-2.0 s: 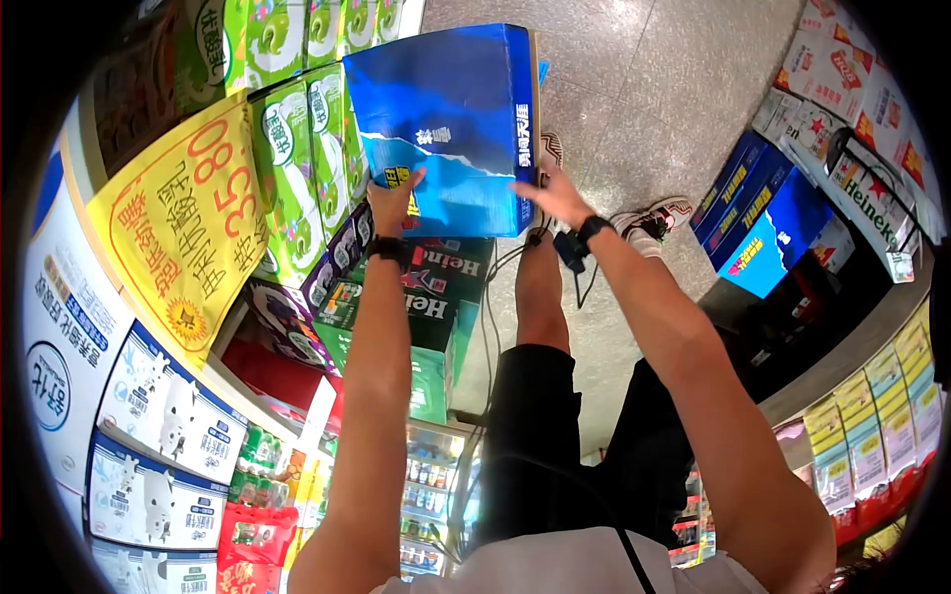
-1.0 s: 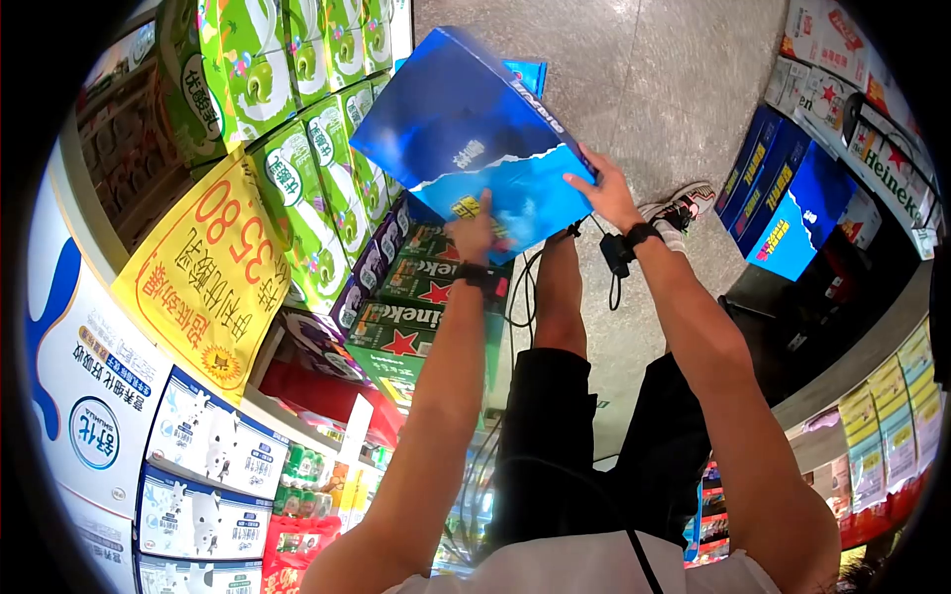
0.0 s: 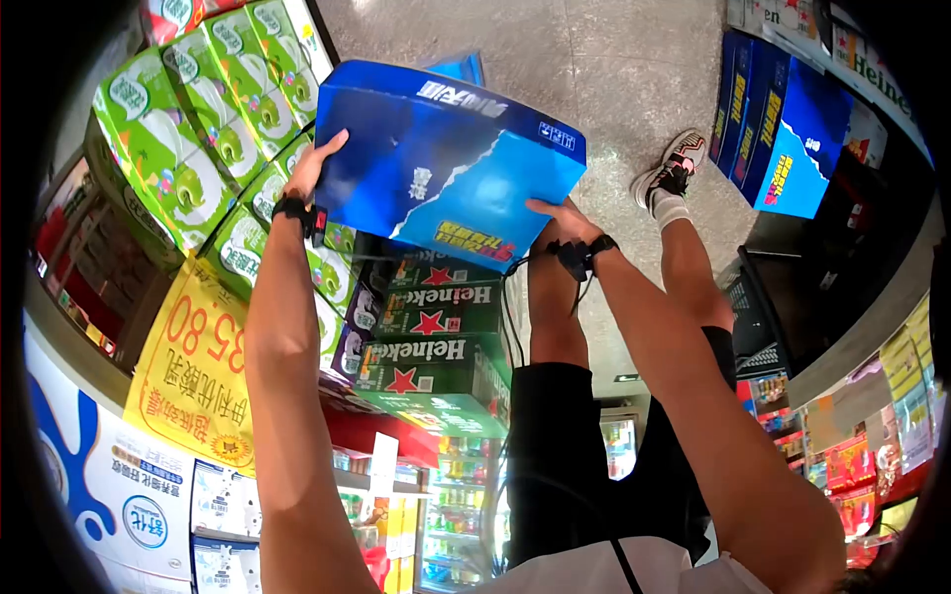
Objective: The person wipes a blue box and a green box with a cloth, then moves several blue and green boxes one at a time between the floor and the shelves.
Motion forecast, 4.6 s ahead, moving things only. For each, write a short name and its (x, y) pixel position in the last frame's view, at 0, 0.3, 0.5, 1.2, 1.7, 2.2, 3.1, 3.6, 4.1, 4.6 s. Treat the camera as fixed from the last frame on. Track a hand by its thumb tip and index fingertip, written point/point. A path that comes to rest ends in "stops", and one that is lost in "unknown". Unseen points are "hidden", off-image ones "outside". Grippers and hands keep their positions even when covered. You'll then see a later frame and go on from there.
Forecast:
blue beer carton: (443, 171) (463, 161) (502, 153) (836, 214) (869, 249) (879, 205) (846, 180) (846, 181) (857, 186) (851, 180)
left hand: (346, 130)/(349, 134) (350, 123)/(358, 130) (375, 110)/(381, 118) (792, 91)/(737, 63) (873, 172)/(846, 150) (894, 162)/(866, 124) (843, 135)/(808, 82) (841, 137)/(803, 81) (849, 117)/(830, 74) (841, 115)/(817, 68)
right hand: (526, 199)/(527, 182) (539, 191)/(539, 170) (577, 186)/(577, 166) (791, 248)/(777, 229) (821, 272)/(803, 254) (836, 236)/(820, 219) (821, 225)/(799, 211) (822, 229)/(797, 212) (828, 225)/(815, 215) (825, 224)/(812, 216)

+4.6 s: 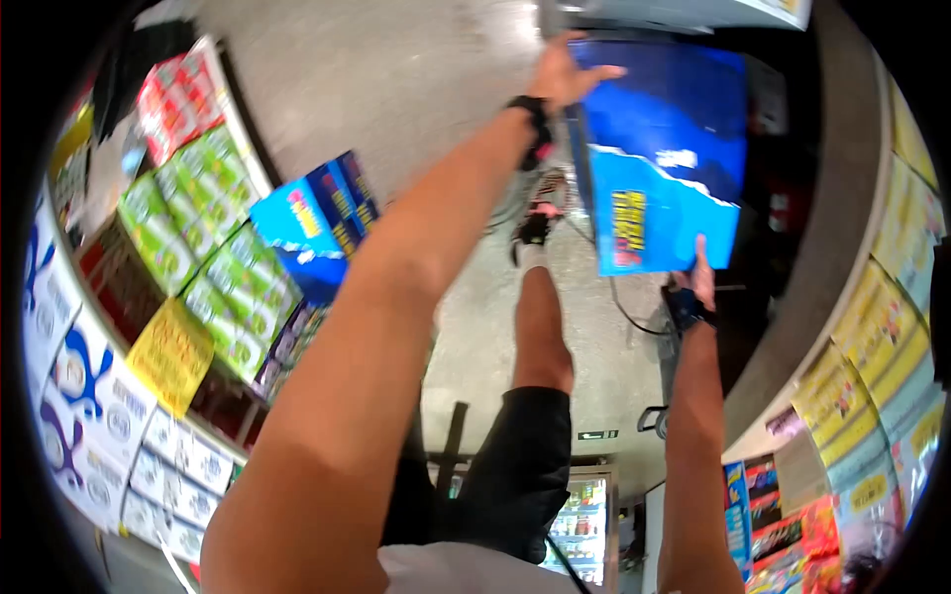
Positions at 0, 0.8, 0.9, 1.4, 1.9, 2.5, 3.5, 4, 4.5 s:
blue beer carton: (664, 153) (496, 263) stops
blue beer carton: (302, 238) (302, 238) (306, 244) (299, 252) (295, 253) (297, 244) (430, 273) (707, 302) (776, 261)
left hand: (622, 74)/(580, 37) (327, 248)/(339, 248) (328, 261)/(341, 264) (320, 279)/(335, 295) (322, 280)/(335, 289) (304, 278)/(328, 277) (313, 197)/(330, 190) (719, 147)/(670, 108) (770, 121)/(715, 73)
right hand: (701, 232)/(691, 229) (542, 183)/(585, 179) (434, 170)/(458, 158) (301, 202)/(298, 177) (317, 204)/(313, 172) (293, 190)/(324, 171) (573, 315)/(602, 275) (690, 353)/(668, 321) (716, 331)/(692, 293)

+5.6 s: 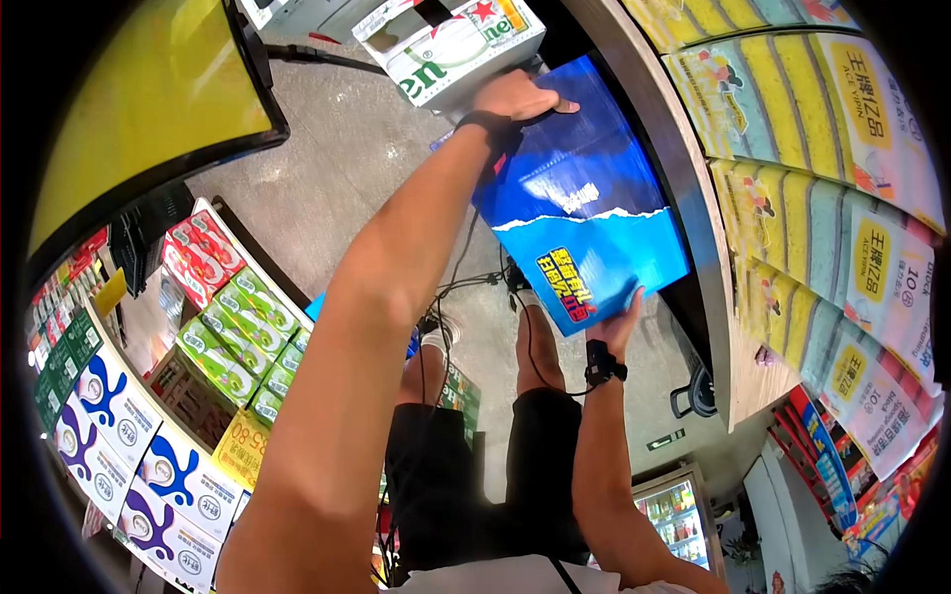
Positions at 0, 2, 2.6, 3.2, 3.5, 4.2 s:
blue beer carton: (580, 200) (587, 186) (490, 208) stops
blue beer carton: (316, 309) (316, 309) (316, 309) (316, 309) (372, 318) (368, 319)
left hand: (575, 108)/(531, 90) (338, 444)/(325, 452) (234, 518)/(224, 522) (290, 397)/(299, 379) (375, 346)/(389, 347) (368, 351)/(377, 348)
right hand: (645, 287)/(623, 267) (625, 268)/(608, 263) (495, 324)/(509, 331) (382, 299)/(408, 298) (341, 294)/(344, 274) (347, 298)/(338, 276)

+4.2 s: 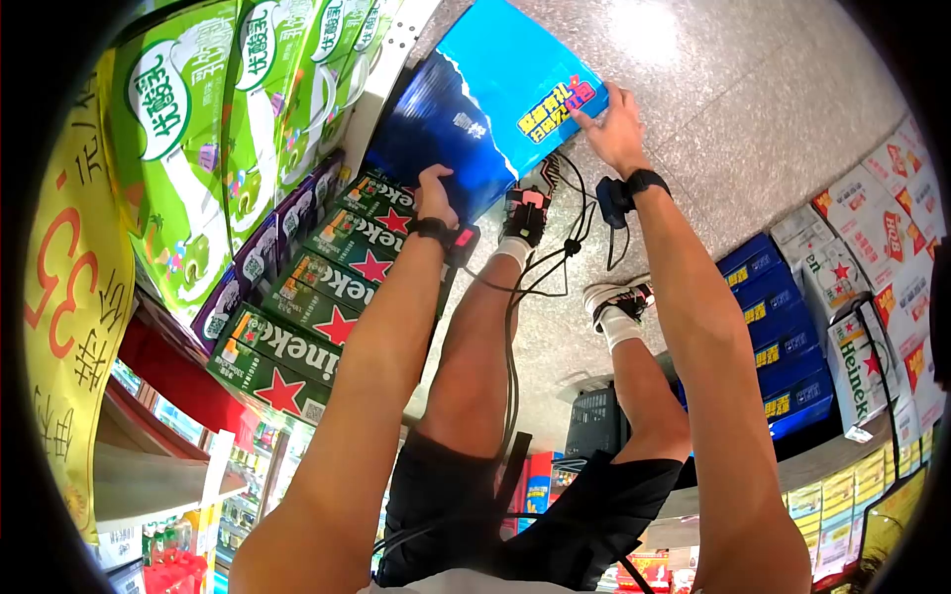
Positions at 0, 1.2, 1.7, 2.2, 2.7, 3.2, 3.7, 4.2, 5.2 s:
blue beer carton: (478, 116) (567, 93) (588, 108) (755, 363) (740, 529) (759, 487) (778, 489) (779, 469) (770, 460)
left hand: (447, 163)/(450, 169) (454, 74)/(455, 79) (518, 77)/(500, 72) (733, 338)/(724, 298) (788, 551)/(809, 530) (811, 490)/(822, 471) (818, 494)/(840, 495) (763, 488)/(780, 433) (753, 464)/(746, 424)
right hand: (574, 110)/(607, 79) (665, 114)/(678, 132) (680, 130)/(675, 134) (755, 411)/(751, 389) (688, 551)/(687, 534) (709, 525)/(706, 504) (717, 501)/(709, 480) (727, 492)/(720, 464) (725, 499)/(717, 467)

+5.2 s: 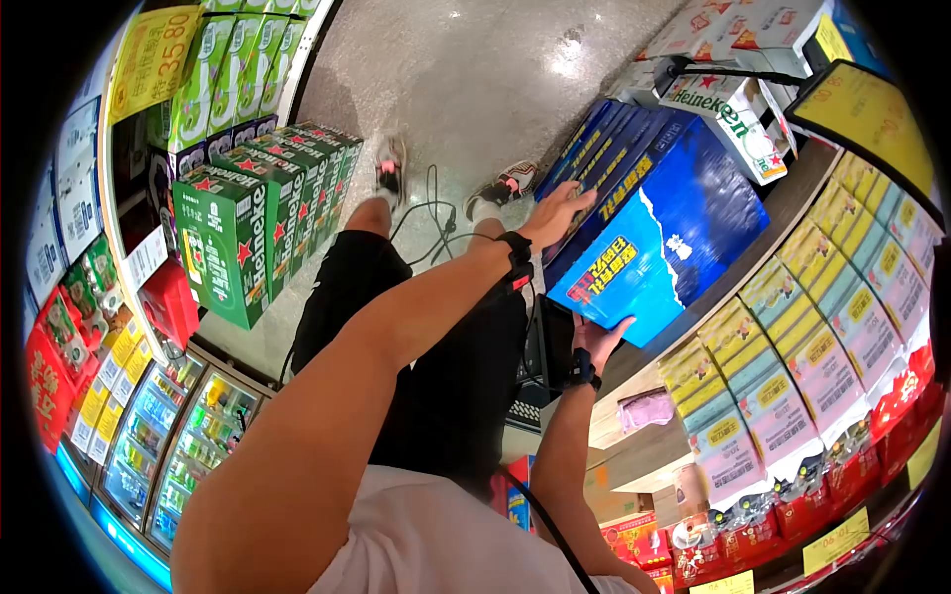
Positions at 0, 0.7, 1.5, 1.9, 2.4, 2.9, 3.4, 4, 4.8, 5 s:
green Heineken carton: (223, 245) (223, 245) (223, 245) (223, 245) (223, 245) (219, 250) (226, 244) (228, 252) (238, 271) (248, 291)
left hand: (593, 193)/(576, 178) (313, 407)/(322, 384) (313, 525)/(307, 510) (283, 516)/(271, 494) (206, 400)/(216, 389) (214, 317)/(235, 308) (212, 298)/(227, 283) (209, 295)/(224, 283) (210, 295)/(221, 289) (214, 304)/(227, 298)
right hand: (637, 315)/(614, 289) (450, 423)/(451, 413) (464, 473)/(462, 470) (457, 462)/(457, 462) (384, 417)/(392, 408) (207, 240)/(216, 205) (192, 214)/(219, 188) (216, 220)/(236, 197) (254, 232)/(269, 230) (283, 265)/(292, 267)

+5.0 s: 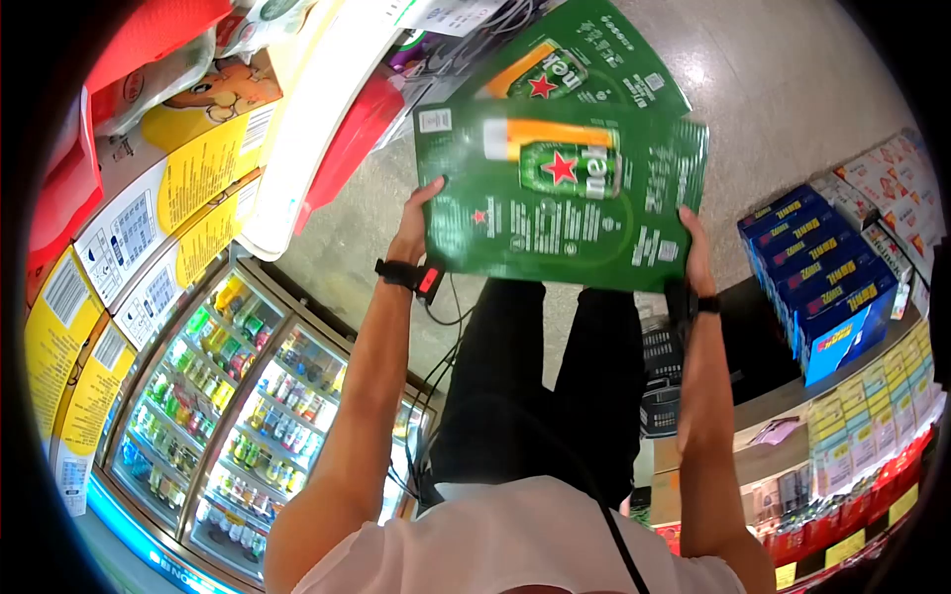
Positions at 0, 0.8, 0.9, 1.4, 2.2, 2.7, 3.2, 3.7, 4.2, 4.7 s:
green Heineken carton: (557, 193) (672, 336) (679, 339) (700, 315) (703, 278) (711, 273) (719, 276) stops
green Heineken carton: (572, 62) (572, 62) (572, 62) (572, 62) (572, 62) (572, 62) (572, 62) (572, 62) (572, 62) (555, 89)
left hand: (440, 175)/(461, 177) (693, 284)/(676, 272) (712, 292)/(699, 283) (747, 292)/(735, 279) (733, 235)/(731, 218) (729, 240)/(719, 231) (729, 252)/(719, 242) (710, 279)/(700, 277) (523, 183)/(523, 193) (485, 127)/(493, 128)
right hand: (683, 206)/(662, 206) (663, 386)/(654, 370) (658, 387)/(650, 370) (659, 350)/(656, 332) (664, 309)/(666, 292) (666, 301)/(668, 281) (680, 289)/(676, 275) (692, 306)/(682, 302) (686, 273)/(677, 266) (628, 70)/(654, 66)

